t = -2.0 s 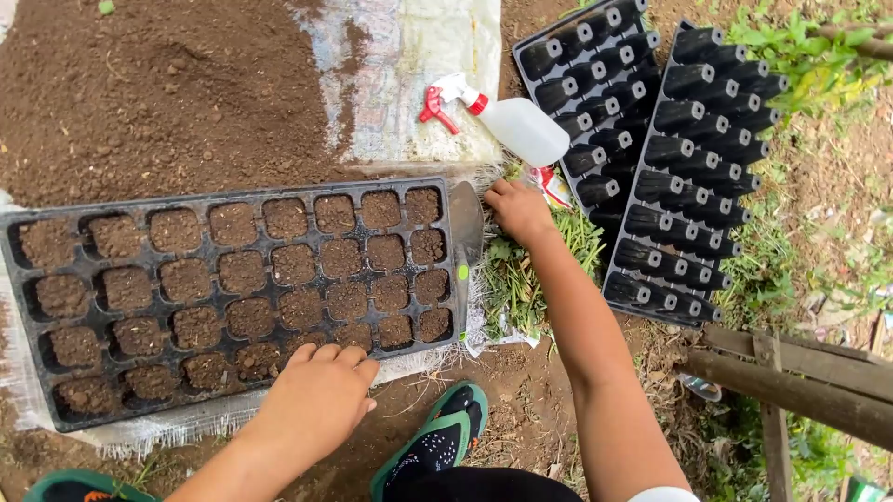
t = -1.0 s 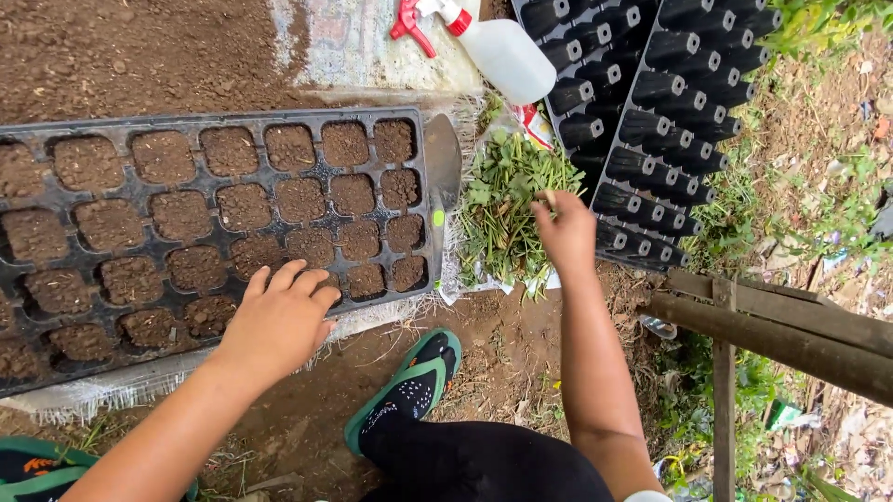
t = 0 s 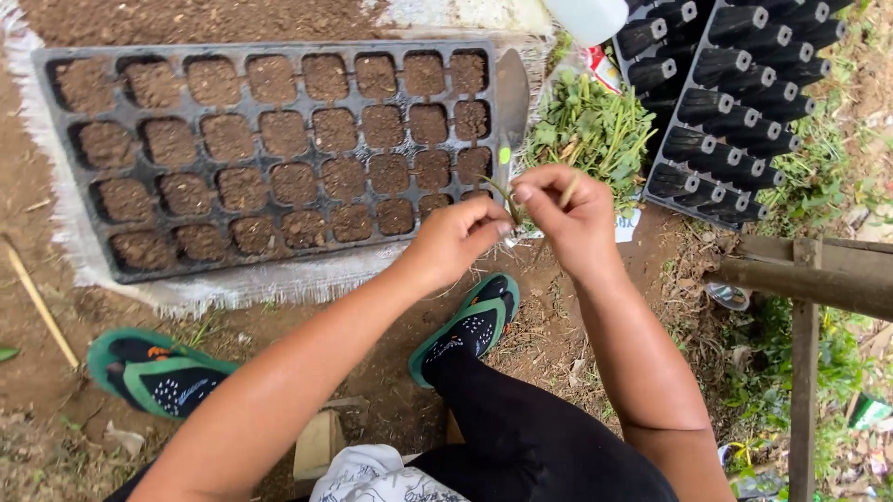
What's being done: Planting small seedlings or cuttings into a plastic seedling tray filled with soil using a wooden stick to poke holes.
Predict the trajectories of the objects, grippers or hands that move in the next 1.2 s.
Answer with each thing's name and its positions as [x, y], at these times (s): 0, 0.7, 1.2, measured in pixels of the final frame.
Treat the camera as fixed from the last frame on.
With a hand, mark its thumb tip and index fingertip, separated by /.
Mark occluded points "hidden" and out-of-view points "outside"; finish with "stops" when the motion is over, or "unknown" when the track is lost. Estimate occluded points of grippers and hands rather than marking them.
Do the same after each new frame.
thin wooden stick: [568, 192] [504, 218] [354, 187]
thin green stem cutting: [505, 199] [351, 141] outside
left hand: [506, 230]/[508, 223] [389, 191]/[367, 92] outside
right hand: [515, 186]/[513, 180] [544, 147]/[485, 168] [409, 69]/[378, 155]

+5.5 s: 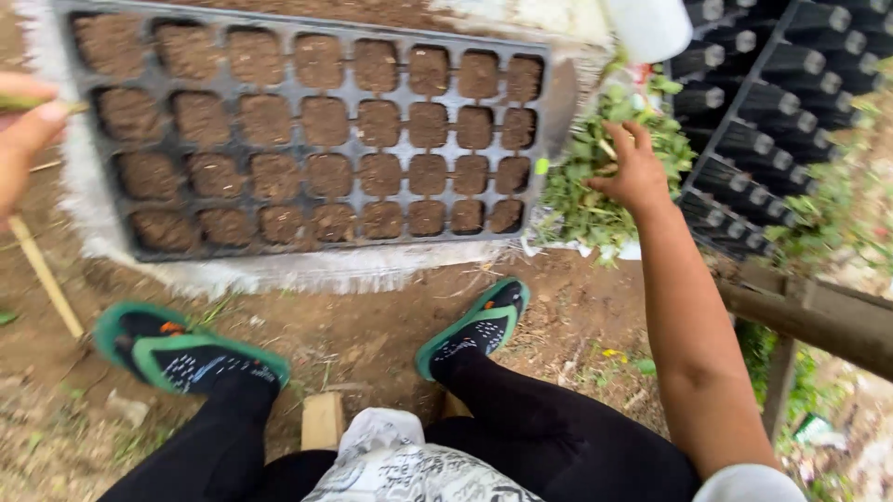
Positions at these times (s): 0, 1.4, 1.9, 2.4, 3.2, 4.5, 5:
thin wooden stick: [608, 149] [677, 179] [185, 147] [289, 202] [144, 82] [110, 49] [110, 54]
thin green stem cutting: [35, 103] hidden [127, 128] [278, 221] outside [28, 3] [40, 16]
right hand: [586, 183]/[605, 126] [662, 159]/[667, 140] [523, 179]/[495, 152] [303, 268]/[273, 268] [182, 125]/[165, 106] [133, 72]/[119, 56] [125, 75]/[116, 60]

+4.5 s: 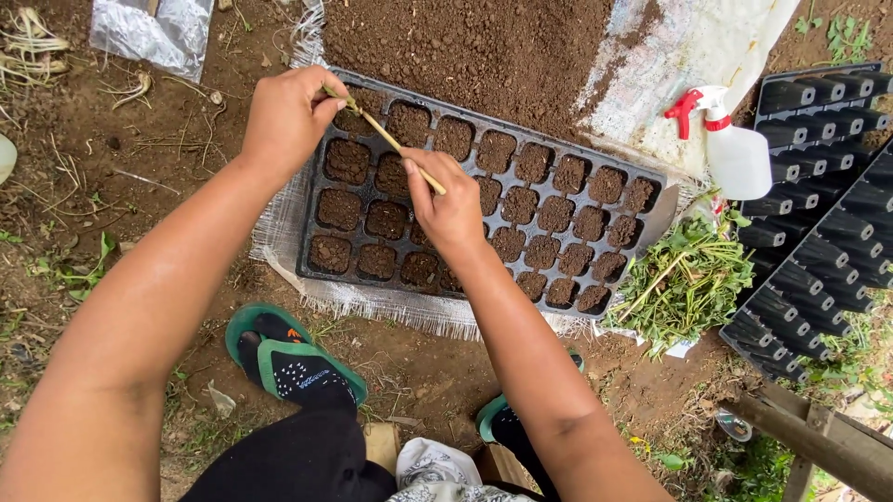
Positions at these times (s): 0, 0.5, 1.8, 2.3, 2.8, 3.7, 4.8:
thin wooden stick: [399, 148] [403, 154] [414, 141] [414, 161] [418, 158] [715, 167] [787, 279]
thin green stem cutting: [342, 99] [339, 106] hidden [344, 100] [346, 100] [324, 94] [324, 94]
left hand: [343, 101]/[346, 99] [342, 110]/[345, 106] [347, 106]/[354, 98] [343, 103]/[346, 102] [345, 104]/[344, 99] [323, 146]/[313, 85] [363, 253]/[362, 217]
right hand: [408, 166]/[401, 153] [408, 170]/[403, 158] [417, 156]/[409, 145] [418, 166]/[409, 162] [426, 164]/[415, 160] [704, 163]/[682, 151] [727, 302]/[773, 281]

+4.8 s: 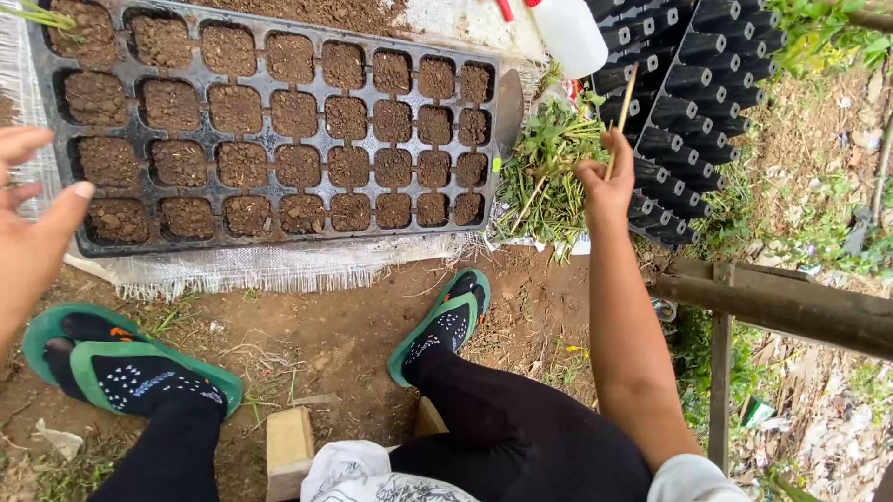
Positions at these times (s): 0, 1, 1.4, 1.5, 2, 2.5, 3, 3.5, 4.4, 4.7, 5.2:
thin wooden stick: [621, 121] outside [142, 46] [153, 31] [171, 35] [187, 36] [181, 9] [163, 22] [179, 20] [166, 27] [160, 23]
forked cutting with small leaf: hidden [92, 88] outside outside [119, 6] [132, 32] [124, 42] [127, 50] [114, 23] [113, 26] [118, 38]
left hand: [93, 185]/[61, 132] [141, 135]/[150, 120] outside outside [115, 23]/[117, 15] [112, 27]/[127, 20] [75, 45]/[129, 33] [85, 46]/[131, 35] [95, 33]/[115, 12] [92, 34]/[112, 15] [84, 44]/[119, 30]
right hand: [578, 164]/[612, 130] [135, 78]/outside [160, 70]/[143, 62] [146, 40]/[149, 44] [170, 49]/[164, 37] [180, 37]/[178, 38] [178, 8]/[171, 7] [155, 28]/[150, 23] [172, 28]/[165, 23] [159, 37]/[155, 32] [159, 30]/[149, 25]

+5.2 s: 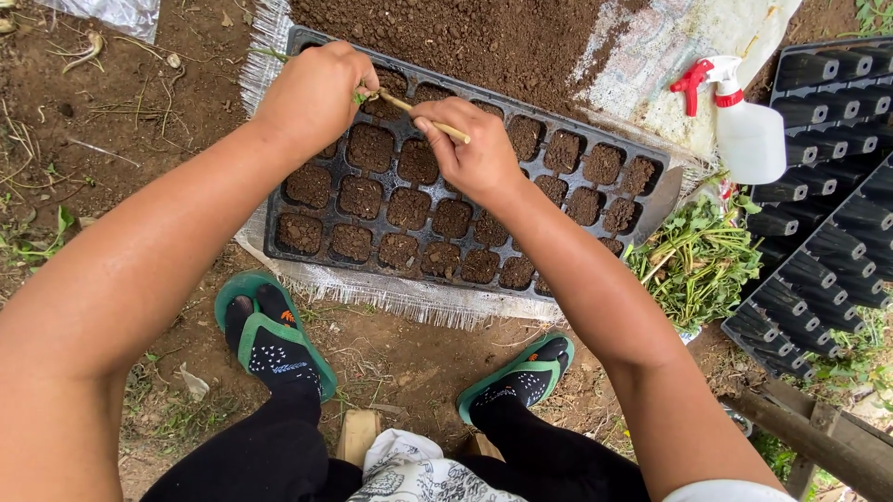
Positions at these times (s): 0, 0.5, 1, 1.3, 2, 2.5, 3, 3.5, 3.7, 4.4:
thin wooden stick: [423, 116] [436, 118] [420, 112] [428, 124] [426, 137] [438, 133] [433, 105] [492, 100] [606, 126] [720, 247]
left hand: [338, 98]/[368, 90] [340, 97]/[369, 95] [338, 93]/[369, 86] [340, 90]/[371, 86] [337, 95]/[368, 87] [343, 91]/[371, 88] [342, 92]/[371, 89] [345, 98]/[380, 67] [351, 114]/[373, 58] [296, 190]/[282, 138]
right hand: [421, 123]/[412, 114] [435, 123]/[428, 115] [413, 118]/[408, 111] [427, 127]/[418, 126] [425, 140]/[419, 136] [433, 133]/[426, 131] [432, 111]/[426, 106] [501, 103]/[481, 92] [607, 154]/[586, 135] [700, 254]/[702, 247]

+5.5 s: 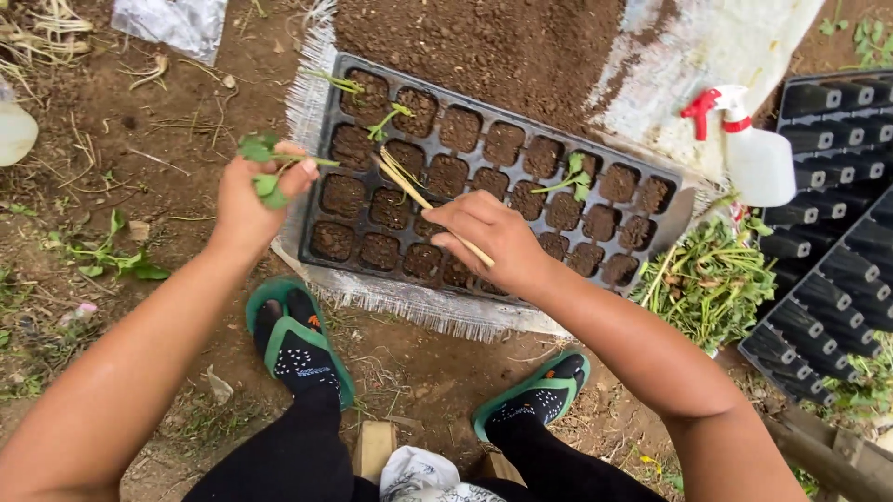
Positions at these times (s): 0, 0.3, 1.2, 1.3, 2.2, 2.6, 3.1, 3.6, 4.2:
thin wooden stick: [434, 211] [387, 180] [390, 180] [390, 179] [392, 177] [390, 191] [400, 170] [392, 172] [499, 213]
cutting with broad green leaves: [279, 165] [310, 157] [333, 173] [334, 173] [328, 159] [334, 162] [335, 163] [339, 164] hidden
left hand: [313, 163]/[303, 151] [314, 145]/[313, 130] [325, 160]/[340, 148] [326, 159]/[339, 149] [320, 154]/[333, 144] [321, 153]/[335, 146] [318, 159]/[335, 149] [341, 156]/[341, 147] [374, 192]/[396, 189]
right hand: [434, 235]/[423, 210] [386, 196]/[376, 178] [390, 201]/[383, 183] [387, 199]/[380, 181] [389, 191]/[382, 180] [385, 203]/[378, 192] [393, 179]/[390, 172] [390, 187]/[383, 176] [509, 226]/[496, 217]

